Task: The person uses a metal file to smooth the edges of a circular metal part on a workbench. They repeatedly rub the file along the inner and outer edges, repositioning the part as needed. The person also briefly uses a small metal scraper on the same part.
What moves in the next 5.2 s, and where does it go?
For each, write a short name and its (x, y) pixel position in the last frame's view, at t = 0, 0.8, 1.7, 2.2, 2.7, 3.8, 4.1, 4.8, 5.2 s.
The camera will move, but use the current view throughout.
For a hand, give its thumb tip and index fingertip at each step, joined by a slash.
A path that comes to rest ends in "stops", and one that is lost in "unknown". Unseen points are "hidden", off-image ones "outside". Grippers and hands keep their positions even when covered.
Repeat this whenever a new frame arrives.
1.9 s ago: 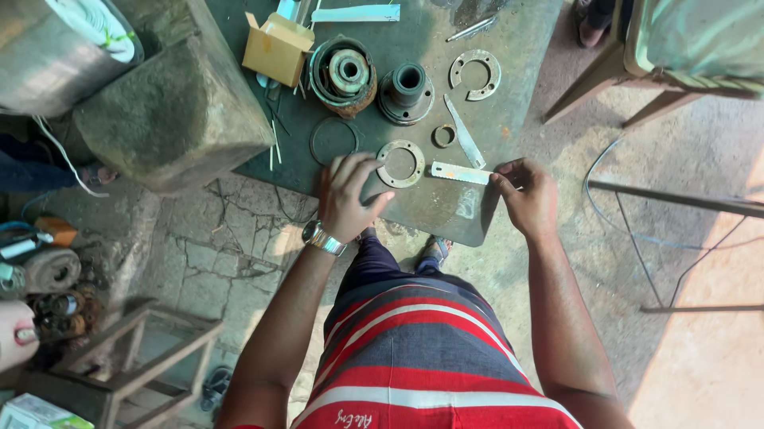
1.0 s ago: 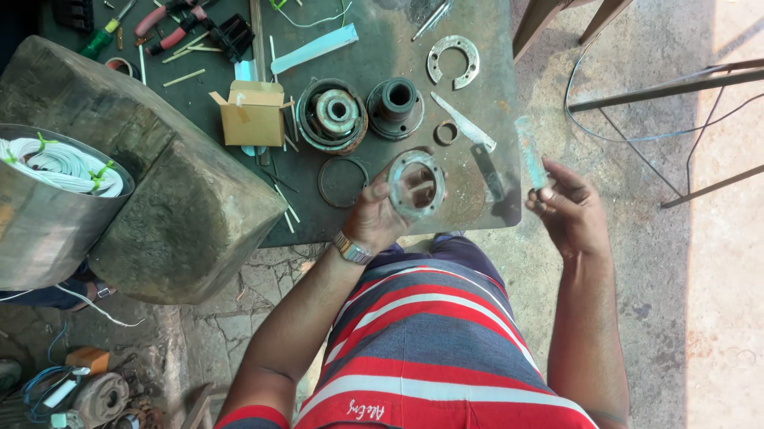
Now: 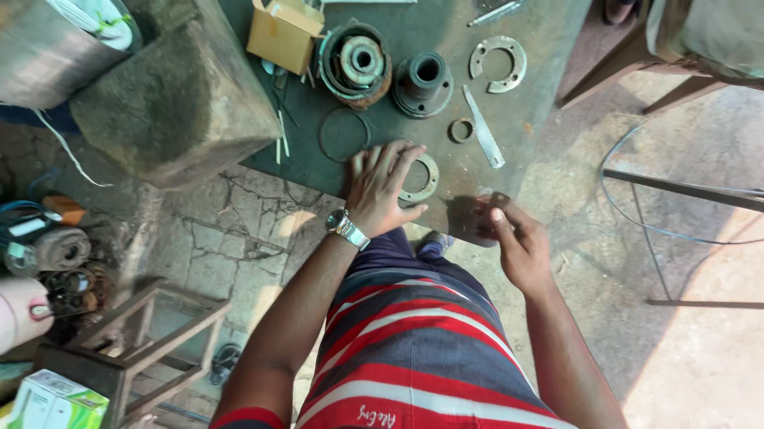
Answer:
flat metal ring with bolt holes: (415, 176) (417, 189) (414, 197) (415, 201) (412, 198) (413, 192) stops
flat rectangular metal file blade: (487, 210) (448, 214) (440, 237) (436, 242) (431, 253) (443, 218) (443, 210) (442, 225) (444, 235)
left hand: (420, 208)/(421, 147) (411, 219)/(427, 164) (416, 229)/(427, 172) (414, 228)/(427, 173) (412, 228)/(424, 170) (406, 221)/(440, 160) (405, 220)/(444, 162) (400, 219)/(444, 161) (400, 214)/(439, 155)
right hand: (497, 212)/(482, 205) (445, 227)/(457, 197) (438, 238)/(451, 212) (427, 239)/(436, 212) (427, 237)/(432, 217) (435, 221)/(437, 201) stops

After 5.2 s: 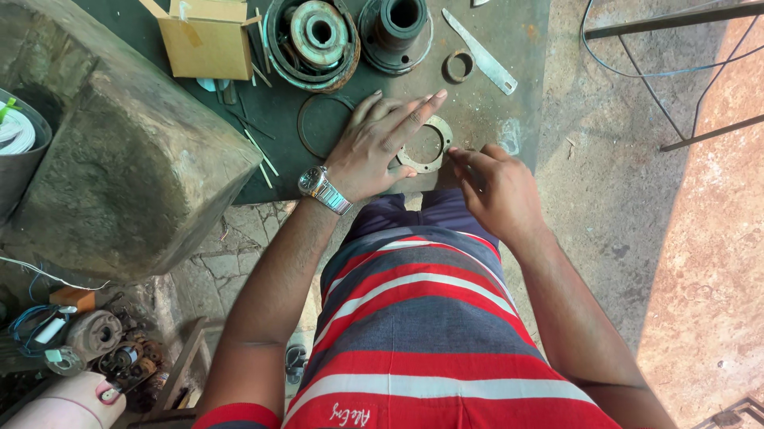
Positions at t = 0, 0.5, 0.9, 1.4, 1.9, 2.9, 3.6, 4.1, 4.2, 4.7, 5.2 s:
flat rectangular metal file blade: (470, 174) (478, 176) (466, 167) (472, 168) (463, 153) (484, 179) (456, 153) (451, 146) (455, 147) (463, 156) (466, 164)
left hand: (416, 172)/(441, 92) (424, 178)/(440, 91) (429, 179)/(449, 100) (428, 174)/(452, 98) (428, 179)/(450, 102) (427, 182)/(438, 102) (426, 175)/(438, 96) (423, 173)/(448, 93) (426, 169)/(452, 89) (428, 170)/(451, 85) (430, 165)/(455, 81)
right hand: (457, 166)/(448, 145) (466, 186)/(462, 155) (458, 166)/(456, 147) (460, 164)/(455, 147) (458, 156)/(454, 141) (480, 176)/(474, 157) (457, 162)/(446, 140) (455, 163)/(445, 141) (458, 163)/(446, 140) (458, 165)/(453, 141) (461, 163)/(454, 140)

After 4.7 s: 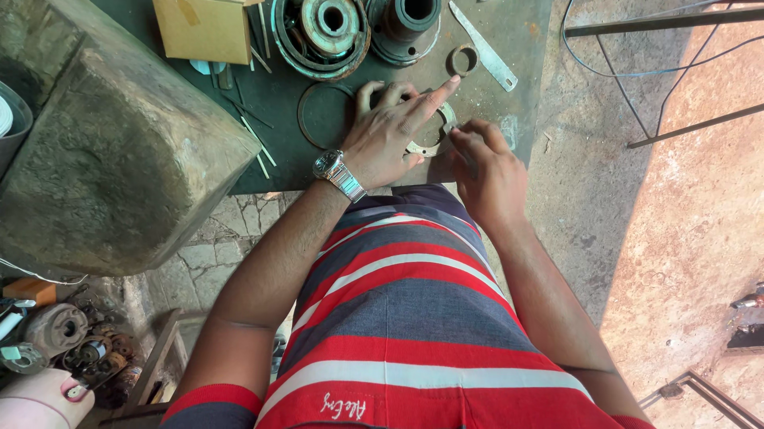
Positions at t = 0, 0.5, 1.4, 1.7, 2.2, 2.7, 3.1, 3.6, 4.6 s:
flat rectangular metal file blade: (460, 149) (462, 157) (455, 148) (453, 144) (461, 132) (456, 138) (450, 128) (454, 149) (461, 158)
left hand: (424, 161)/(455, 78) (426, 157)/(458, 74) (424, 156)/(442, 75) (420, 150)/(447, 71) (419, 152)/(440, 68) (429, 154)/(440, 63) (427, 148)/(448, 63) (429, 161)/(434, 78) (425, 157)/(428, 77)
right hand: (455, 158)/(451, 134) (458, 156)/(451, 133) (452, 150)/(445, 132) (452, 150)/(442, 133) (460, 145)/(449, 124) (453, 143)/(447, 126) (452, 138)/(443, 120) (449, 153)/(444, 137) (452, 157)/(448, 139)

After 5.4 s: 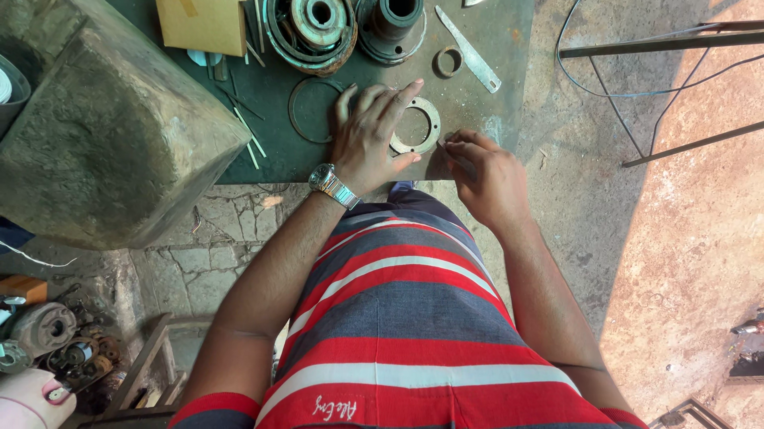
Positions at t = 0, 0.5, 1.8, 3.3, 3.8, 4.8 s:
flat metal ring with bolt holes: (413, 126) (418, 137) (413, 134) (390, 127) (391, 129) (382, 125)
flat rectangular metal file blade: (456, 161) (448, 160) (447, 144) hidden hidden hidden
left hand: (416, 158)/(418, 78) (422, 171)/(434, 92) (405, 165)/(436, 80) (381, 156)/(409, 94) (382, 155)/(409, 100) (386, 152)/(383, 96)
right hand: (454, 168)/(446, 151) (442, 165)/(437, 148) (441, 149)/(433, 128) (398, 157)/(405, 144) (414, 152)/(420, 126) (406, 159)/(414, 143)

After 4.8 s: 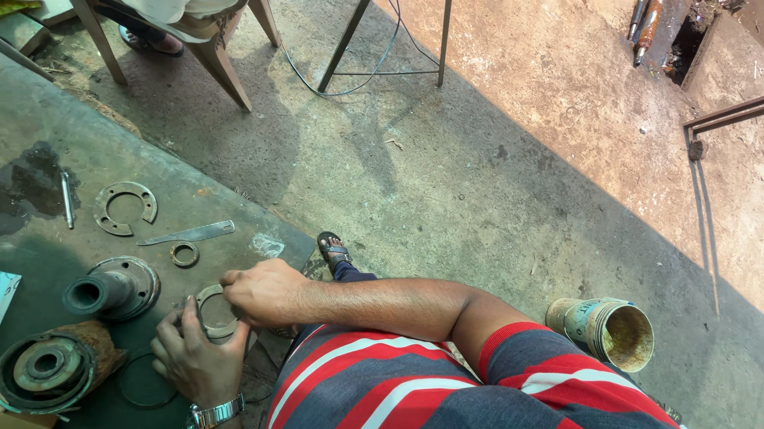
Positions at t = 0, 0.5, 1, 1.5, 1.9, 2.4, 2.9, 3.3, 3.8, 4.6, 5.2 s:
flat metal ring with bolt holes: (218, 312) (222, 309) (218, 305) (213, 307) (213, 308) (210, 308) (207, 314) (212, 308) (244, 369) (184, 396) (194, 407)
flat rectangular metal file blade: hidden hidden (265, 285) (241, 276) (234, 277) (222, 273) (223, 291) (236, 192) (274, 181) (243, 330) (246, 306)
left hand: (245, 318)/(193, 301) (252, 310)/(196, 294) (255, 301)/(169, 289) (248, 305)/(166, 279) (248, 307)/(155, 285) (247, 309)/(137, 303) (247, 314)/(128, 316) (221, 310)/(211, 305) (206, 383)/(220, 358) (148, 416)/(160, 407) (157, 420)/(170, 411)
right hand: (247, 317)/(240, 302) (259, 312)/(235, 292) (270, 292)/(253, 285) (253, 281)/(232, 277) (247, 279)/(224, 280) (239, 281)/(212, 288) (243, 286)/(219, 300) (248, 199)/(229, 191) (277, 192)/(267, 180) (253, 335)/(229, 325) (251, 299)/(232, 289)

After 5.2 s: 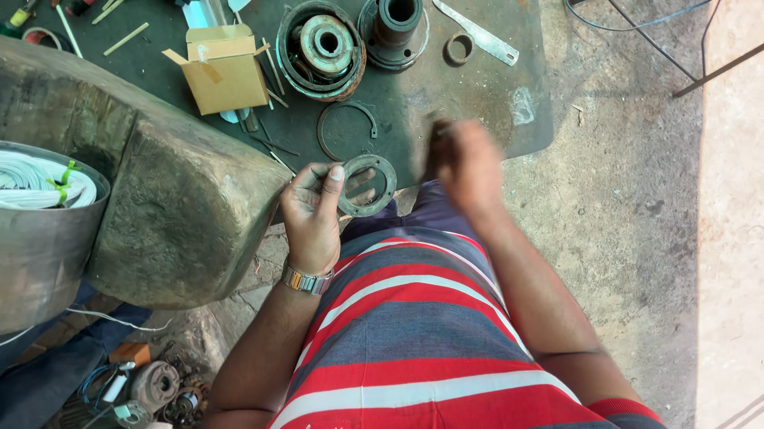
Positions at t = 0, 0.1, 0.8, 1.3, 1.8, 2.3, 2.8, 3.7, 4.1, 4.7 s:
flat metal ring with bolt holes: (365, 186) (363, 188) (375, 178) (421, 151) (425, 139) (417, 138) (402, 138) (436, 130) stops
flat rectangular metal file blade: (439, 143) (482, 115) (421, 142) (522, 124) (540, 135) (529, 135) (525, 125) (482, 157) (494, 137) (491, 126)
left hand: (338, 170)/(347, 173) (337, 172)/(346, 174) (346, 160)/(348, 153) (404, 132)/(407, 125) (419, 134)/(409, 115) (422, 162)/(410, 92) (400, 168)/(402, 111) (439, 165)/(428, 103) stops
right hand: (446, 141)/(446, 118) (478, 125)/(480, 101) (440, 159)/(438, 130) (517, 130)/(524, 111) (537, 145)/(546, 122) (527, 155)/(532, 112) (532, 143)/(533, 101) (476, 165)/(468, 137) (479, 152)/(470, 136) (474, 139)/(461, 127)

